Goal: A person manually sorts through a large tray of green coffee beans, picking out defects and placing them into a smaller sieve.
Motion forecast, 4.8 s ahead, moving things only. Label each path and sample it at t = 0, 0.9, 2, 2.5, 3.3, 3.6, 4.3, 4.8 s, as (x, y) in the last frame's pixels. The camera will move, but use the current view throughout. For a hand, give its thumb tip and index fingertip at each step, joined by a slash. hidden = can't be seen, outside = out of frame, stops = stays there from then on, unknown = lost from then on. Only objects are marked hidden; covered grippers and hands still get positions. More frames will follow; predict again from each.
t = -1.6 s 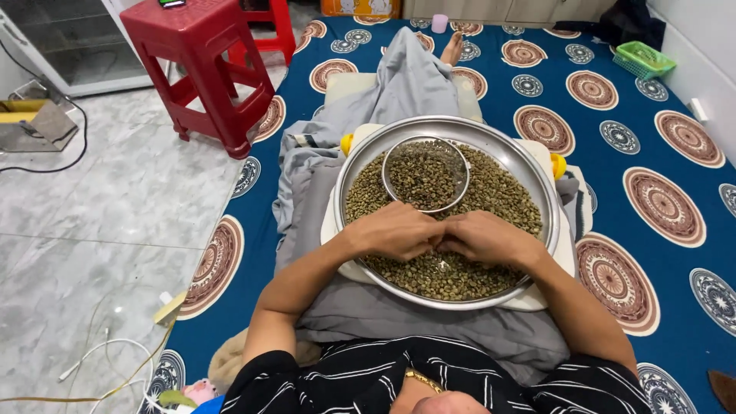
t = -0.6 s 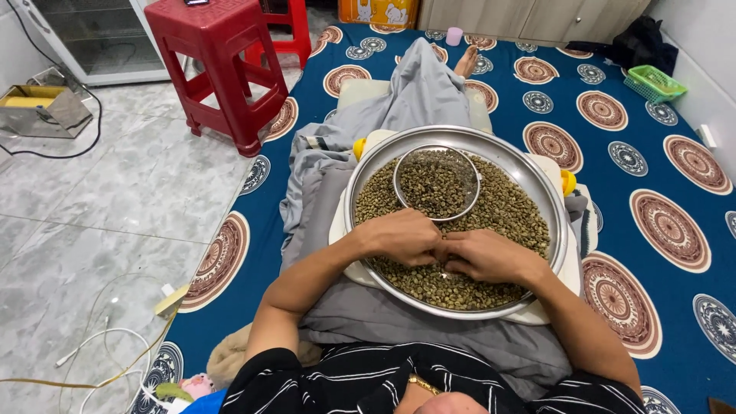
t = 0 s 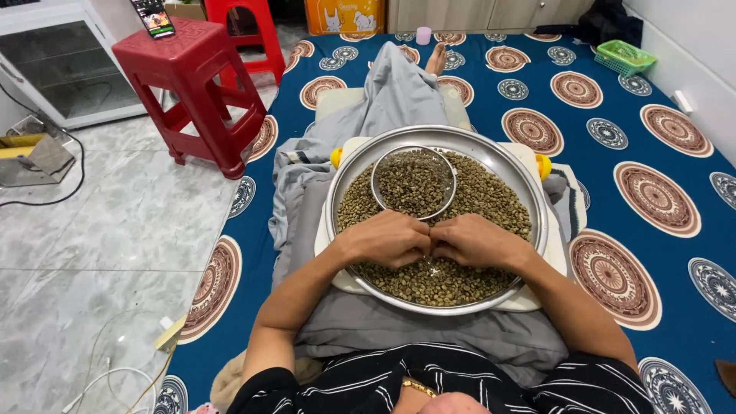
green coffee beans: (435, 229) (434, 229) (431, 231) (435, 229) (438, 243) stops
left hand: (418, 255)/(422, 253) (415, 274)/(419, 264) (407, 276)/(417, 268) (419, 258)/(420, 254) (414, 275)/(421, 269) (416, 272)/(416, 270) (413, 272)/(422, 267) (416, 259)/(418, 260)
right hand: (437, 252)/(441, 251) (442, 249)/(437, 251) (452, 279)/(442, 261) (449, 247)/(441, 245) (441, 272)/(447, 267) (441, 274)/(452, 270) (446, 241)/(437, 232) (437, 268)/(430, 263)

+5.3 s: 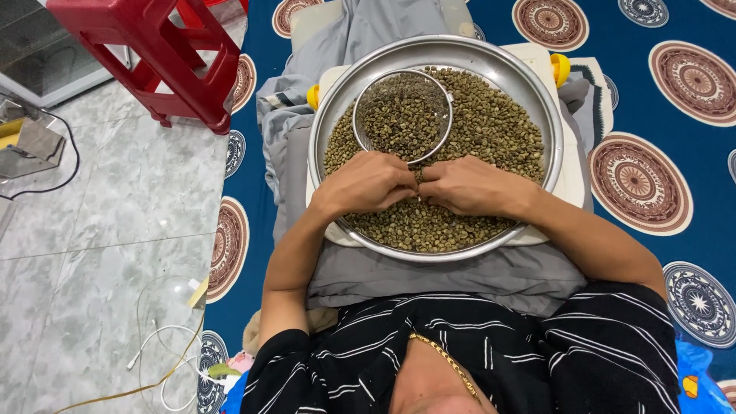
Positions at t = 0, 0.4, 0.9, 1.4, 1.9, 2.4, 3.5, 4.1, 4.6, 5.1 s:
left hand: (409, 188)/(412, 189) (405, 182)/(412, 174) (407, 195)/(413, 197) (407, 184)/(415, 180) (415, 190)/(412, 189) (421, 224)/(424, 217) (402, 207)/(412, 196) (406, 189)/(413, 188) (396, 131)/(408, 120) (419, 204)/(422, 201)
right hand: (436, 195)/(428, 195) (441, 191)/(449, 188) (441, 191)/(428, 188) (439, 191)/(444, 182) (446, 183)/(437, 179) (440, 204)/(437, 199) (441, 197)/(431, 192) (444, 220)/(440, 206) (441, 196)/(439, 196) (444, 196)/(442, 196)

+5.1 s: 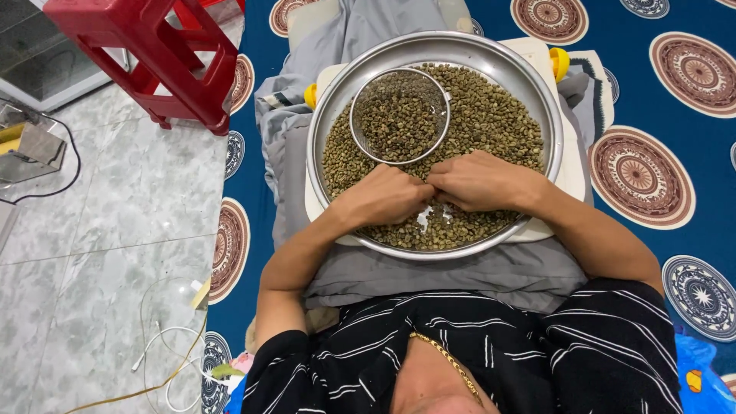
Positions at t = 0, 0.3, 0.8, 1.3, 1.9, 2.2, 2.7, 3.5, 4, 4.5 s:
left hand: (419, 201)/(422, 198) (421, 198)/(420, 195) (415, 219)/(429, 201) (431, 191)/(438, 191) (432, 188)/(432, 189) (419, 160)/(419, 161) (414, 215)/(429, 205) (415, 202)/(423, 198) (421, 205)/(429, 202) (407, 192)/(409, 193)
right hand: (444, 193)/(442, 193) (443, 178)/(441, 178) (447, 195)/(440, 191) (449, 172)/(447, 167) (445, 165)/(445, 162) (447, 175)/(441, 170) (437, 202)/(435, 195) (439, 182)/(439, 177) (443, 165)/(439, 157) (440, 204)/(426, 196)

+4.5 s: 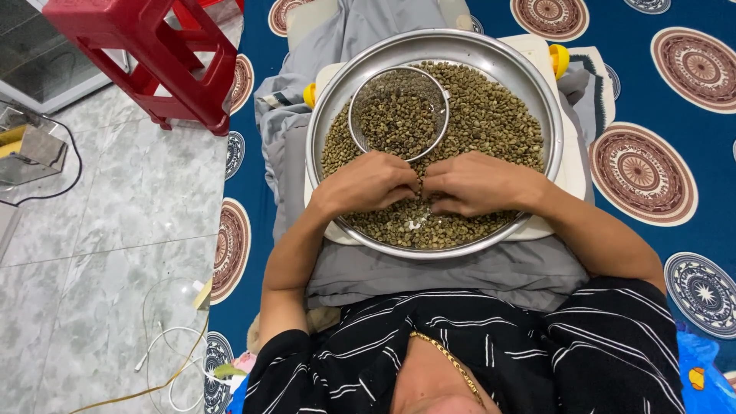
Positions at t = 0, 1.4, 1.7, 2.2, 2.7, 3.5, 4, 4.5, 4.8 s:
left hand: (406, 190)/(408, 192) (415, 197)/(419, 196) (432, 181)/(426, 164) (419, 169)/(422, 168) (401, 205)/(404, 193) (428, 169)/(433, 144) (386, 120)/(390, 85) (426, 210)/(434, 205) (417, 191)/(420, 190)
right hand: (440, 202)/(426, 194) (442, 186)/(441, 186) (432, 169)/(442, 172) (429, 168)/(435, 173) (433, 192)/(428, 192) (440, 156)/(439, 144) (435, 193)/(415, 114) (451, 164)/(443, 161) (449, 173)/(439, 170)

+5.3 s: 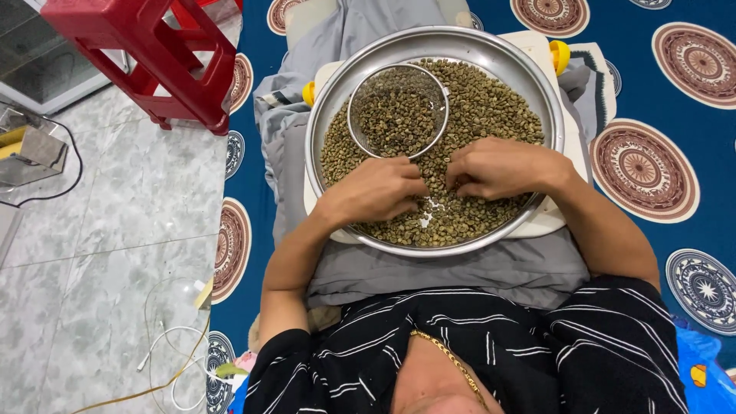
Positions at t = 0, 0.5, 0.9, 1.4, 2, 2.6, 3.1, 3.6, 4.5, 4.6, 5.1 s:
left hand: (413, 202)/(422, 193) (419, 194)/(423, 194) (415, 178)/(419, 182) (418, 200)/(427, 203) (415, 214)/(422, 203) (419, 194)/(420, 190) (407, 160)/(414, 155) (389, 211)/(392, 193) (422, 168)/(433, 152) (426, 165)/(435, 151) (399, 111)/(405, 93)
right hand: (463, 190)/(452, 189) (453, 194)/(459, 193) (454, 193)/(461, 191) (450, 181)/(455, 181) (414, 122)/(413, 107) (441, 168)/(437, 168) (430, 215)/(420, 212) (433, 214)/(421, 217) (439, 157)/(441, 158) (434, 161)/(434, 161) (434, 155)/(427, 149)

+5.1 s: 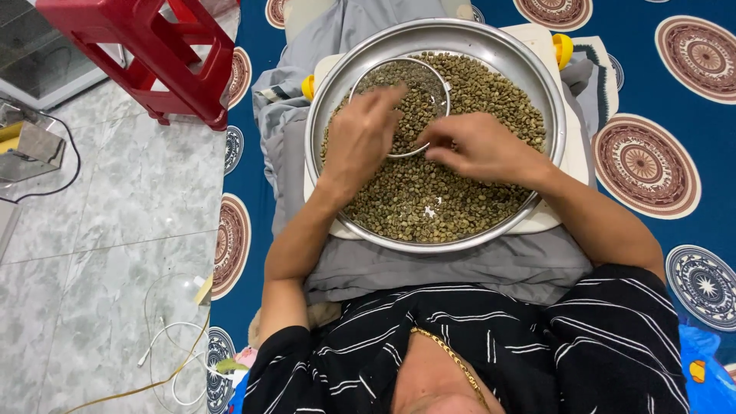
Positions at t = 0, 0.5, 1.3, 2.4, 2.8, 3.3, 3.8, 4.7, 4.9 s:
left hand: (396, 106)/(402, 88) (408, 199)/(419, 188) (403, 201)/(416, 208) (413, 158)/(415, 156) (414, 176)/(425, 177) (411, 181)/(418, 176) (424, 164)/(428, 156) (420, 171)/(423, 169) (420, 178)/(425, 164)
right hand: (432, 150)/(425, 145) (444, 178)/(428, 171) (444, 172)/(442, 163) (445, 169)/(449, 168) (437, 136)/(421, 122) (442, 189)/(441, 184) (437, 156)/(444, 155) (454, 147)/(452, 146) (442, 169)/(440, 157)

